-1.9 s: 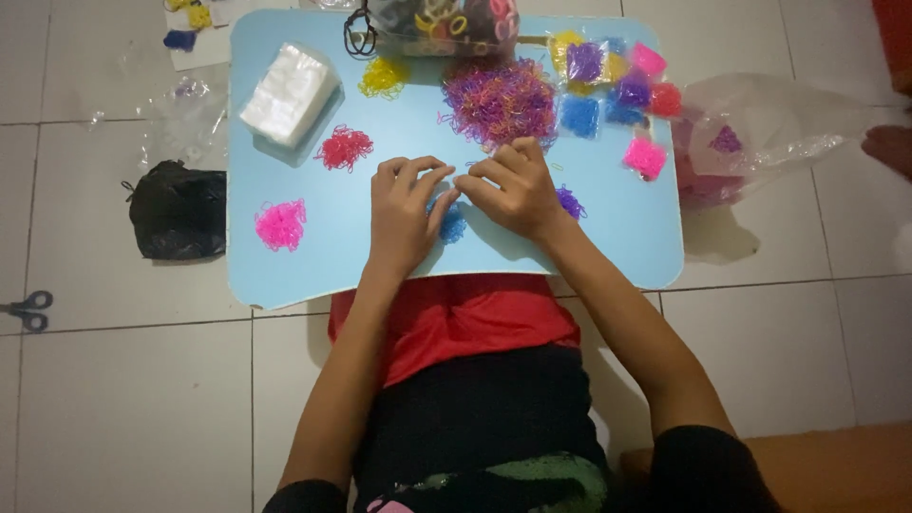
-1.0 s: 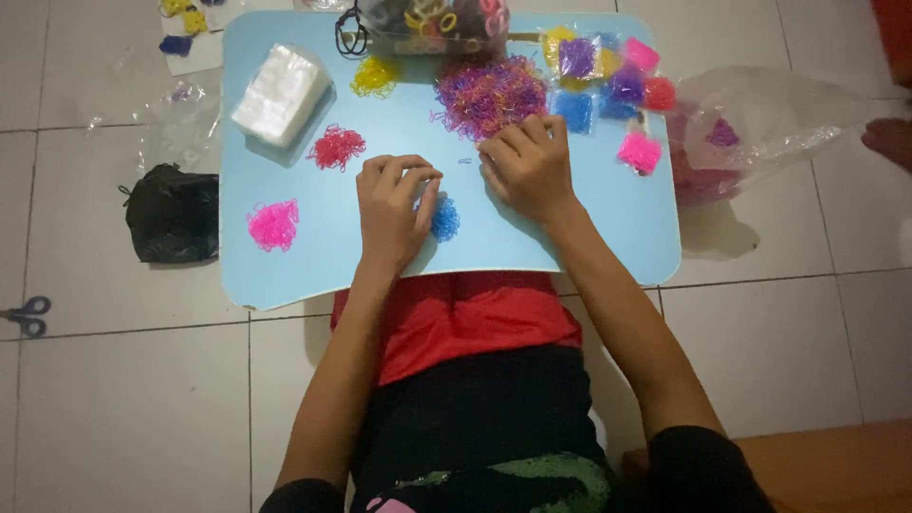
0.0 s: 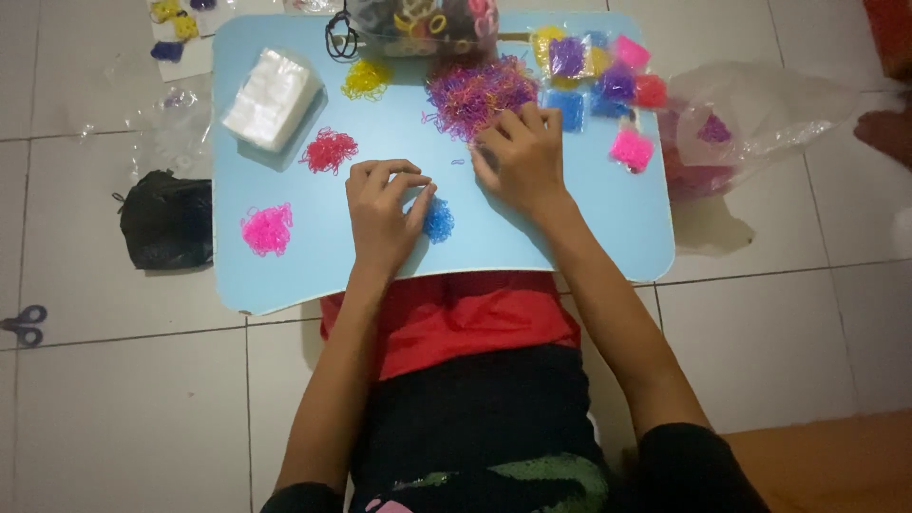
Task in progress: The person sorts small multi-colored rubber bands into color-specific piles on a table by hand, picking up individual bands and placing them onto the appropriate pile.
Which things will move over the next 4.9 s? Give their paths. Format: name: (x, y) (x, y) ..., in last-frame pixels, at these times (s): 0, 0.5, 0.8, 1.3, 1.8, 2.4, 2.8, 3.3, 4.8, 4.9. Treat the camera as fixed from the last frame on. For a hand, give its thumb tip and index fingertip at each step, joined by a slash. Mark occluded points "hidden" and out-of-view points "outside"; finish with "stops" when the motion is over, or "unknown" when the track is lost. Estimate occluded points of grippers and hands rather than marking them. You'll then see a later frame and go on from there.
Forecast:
left hand: (434, 181)/(427, 180) (427, 179)/(427, 179) (430, 178)/(429, 177) (425, 186)/(425, 180) (428, 192)/(426, 183) (428, 197)/(426, 188) (428, 193)/(428, 185) (419, 185)/(422, 178) (461, 147)/(460, 140) (457, 143)/(460, 132)
right hand: (474, 140)/(480, 139) (475, 136)/(480, 137) (481, 132)/(488, 135) (756, 113)/(817, 118) (776, 50)/(864, 41) outside (497, 110)/(504, 107) (500, 112)/(502, 110) (511, 116)/(509, 108) (510, 119)/(508, 114)

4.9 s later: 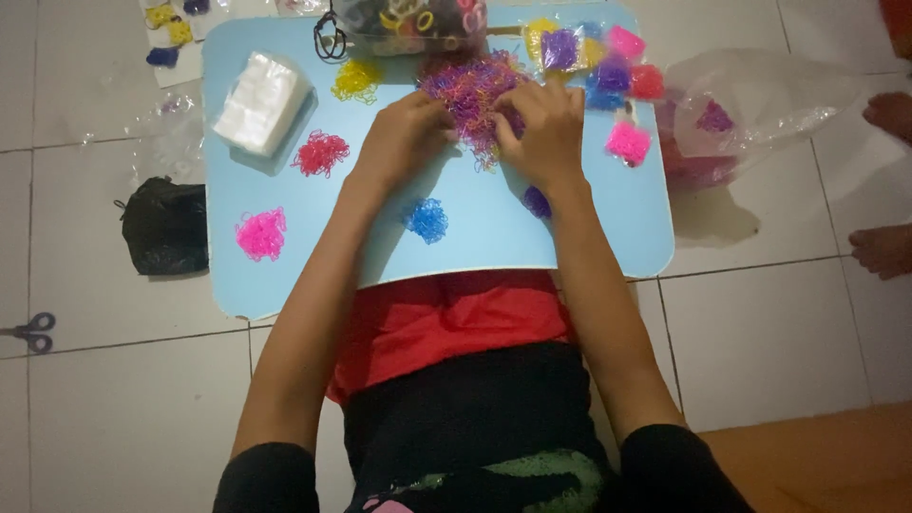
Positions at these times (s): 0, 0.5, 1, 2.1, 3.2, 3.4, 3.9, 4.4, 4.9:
left hand: (448, 139)/(450, 128) (469, 239)/(447, 179) (456, 220)/(447, 189) (455, 223)/(447, 192) (408, 188)/(415, 164) (398, 185)/(413, 160) (451, 226)/(454, 199) (446, 225)/(440, 205) (446, 224)/(448, 199)
right hand: (501, 113)/(498, 109) (519, 91)/(510, 86) (557, 110)/(554, 102) (545, 128)/(537, 116) (446, 181)/(449, 181) (438, 181)/(440, 186) (516, 246)/(518, 244) (505, 308)/(524, 277) (509, 156)/(507, 146)

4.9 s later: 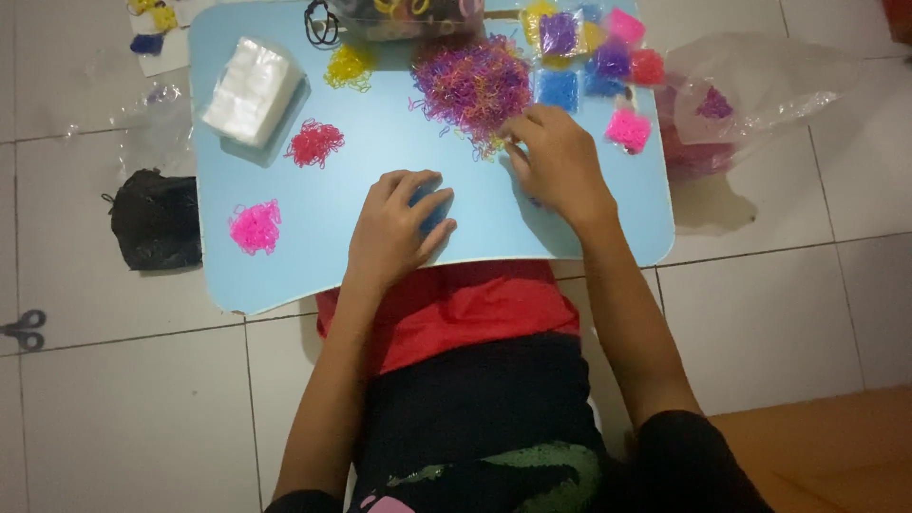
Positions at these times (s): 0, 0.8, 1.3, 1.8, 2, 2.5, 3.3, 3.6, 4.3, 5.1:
small blue rubber band: hidden hidden hidden hidden (537, 118) (534, 119) (534, 119) (451, 182) hidden hidden
small purple rubber band: hidden hidden hidden hidden hidden hidden (528, 142) (528, 142) (528, 142) (437, 188)
left hand: (448, 219)/(449, 193) (447, 222)/(448, 196) (448, 220)/(447, 195) (449, 221)/(447, 196) (449, 224)/(446, 198) (449, 228)/(423, 154) (449, 232)/(435, 167) (453, 232)/(426, 155) (454, 230)/(449, 198) (433, 202)/(433, 184)
right hand: (511, 149)/(510, 139) (540, 147)/(538, 138) (528, 120)/(538, 121) (539, 126)/(541, 115) (543, 124)/(543, 117) (540, 129)/(539, 120) (539, 125)/(540, 117) (459, 187)/(454, 179) (536, 145)/(542, 131) (441, 187)/(441, 184)

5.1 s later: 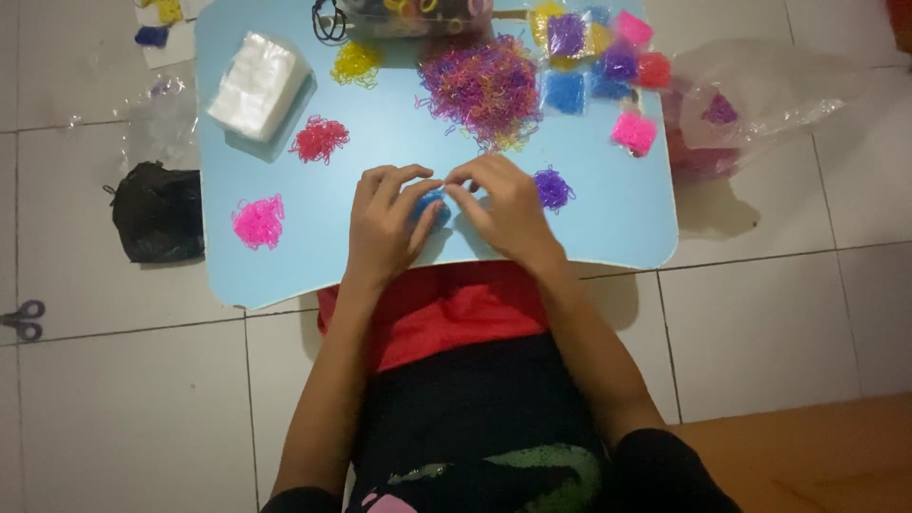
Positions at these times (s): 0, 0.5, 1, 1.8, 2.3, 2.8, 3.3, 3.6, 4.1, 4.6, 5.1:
small purple rubber band: (443, 187) (429, 190) (427, 198) hidden hidden hidden hidden hidden hidden hidden hidden
left hand: (438, 201)/(439, 183) (430, 193)/(427, 194) (428, 194)/(424, 200) (429, 196)/(426, 202) (429, 194)/(426, 200) (429, 195)/(427, 200) (459, 231)/(449, 179) (459, 232)/(447, 183) (460, 233)/(448, 183) (458, 233)/(446, 181) (456, 228)/(434, 165)
right hand: (446, 186)/(447, 183) (437, 189)/(432, 185) (433, 199)/(427, 194) (477, 167)/(471, 165) (533, 119)/(535, 116) (437, 199)/(434, 197) (546, 177)/(544, 176) (545, 177)/(540, 178) (535, 189)/(536, 174) (544, 167)/(547, 160) (550, 150)/(551, 158)

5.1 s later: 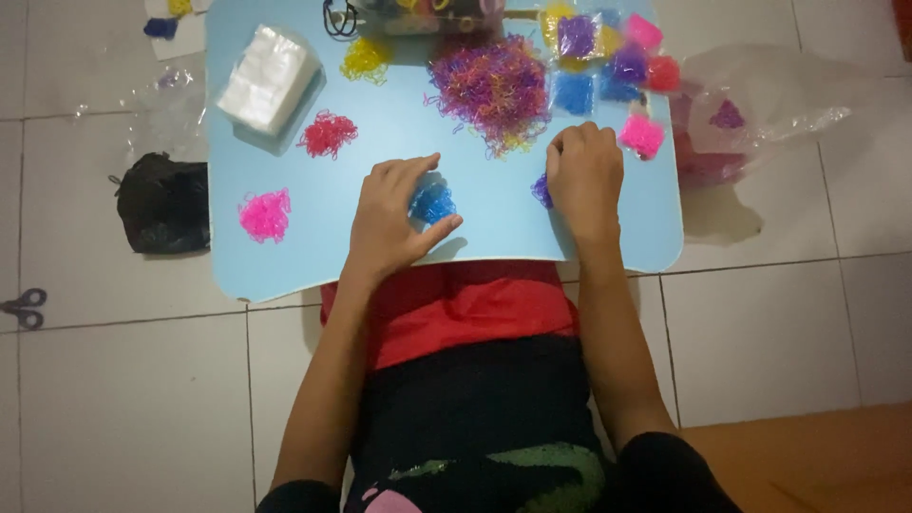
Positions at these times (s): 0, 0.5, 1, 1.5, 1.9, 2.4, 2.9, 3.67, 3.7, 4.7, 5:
left hand: (461, 222)/(440, 159) (460, 220)/(448, 168) (460, 222)/(447, 171) (461, 221)/(443, 167) (460, 221)/(443, 169) (460, 223)/(443, 170) (460, 223)/(444, 170) (460, 223)/(444, 171) stops
right hand: (556, 147)/(557, 155) (543, 158)/(536, 155) (559, 137)/(553, 127) (562, 111)/(560, 96) (542, 110)/(542, 100) (538, 108)/(539, 104) (538, 111)/(540, 109) (545, 114)/(546, 109) (544, 114)/(546, 110) (540, 116)/(538, 100) (535, 110)/(540, 111)

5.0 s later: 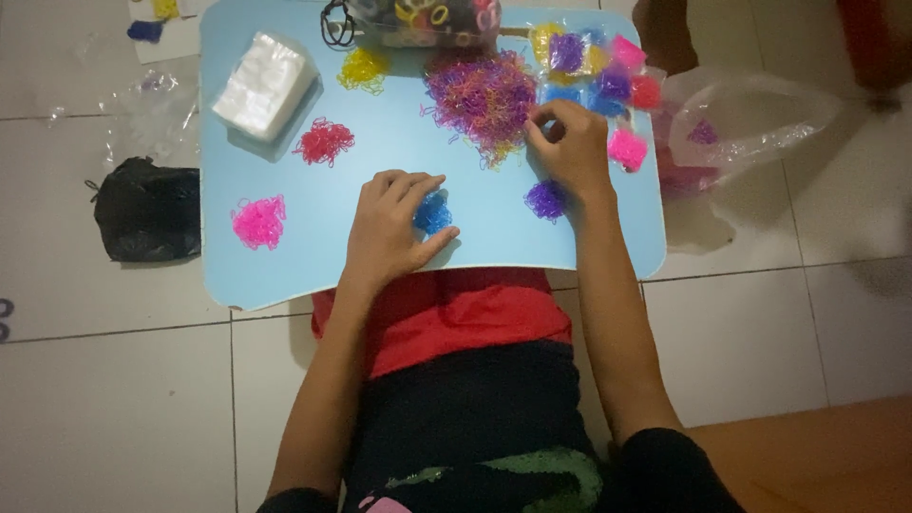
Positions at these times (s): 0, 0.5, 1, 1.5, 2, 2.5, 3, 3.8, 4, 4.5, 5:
small pink rubber band: (529, 118) (534, 119) (438, 202) (305, 177) hidden hidden hidden hidden hidden hidden hidden
left hand: (456, 230)/(444, 183) (455, 230)/(445, 181) (444, 209)/(441, 199) (302, 178)/(305, 178) (377, 192)/(371, 171) (331, 183)/(293, 164) (317, 187)/(268, 167) (283, 183)/(263, 165) (302, 175)/(264, 162) (310, 176)/(262, 162) (305, 183)/(271, 156)
right hand: (528, 121)/(533, 122) (531, 124)/(535, 123) (443, 199)/(443, 199) (478, 173)/(475, 169) (514, 164)/(508, 155) (507, 162)/(501, 158) (499, 167)/(494, 166) (532, 160)/(558, 130) (555, 165)/(577, 140) (554, 138)/(553, 123) (535, 136)/(540, 134)

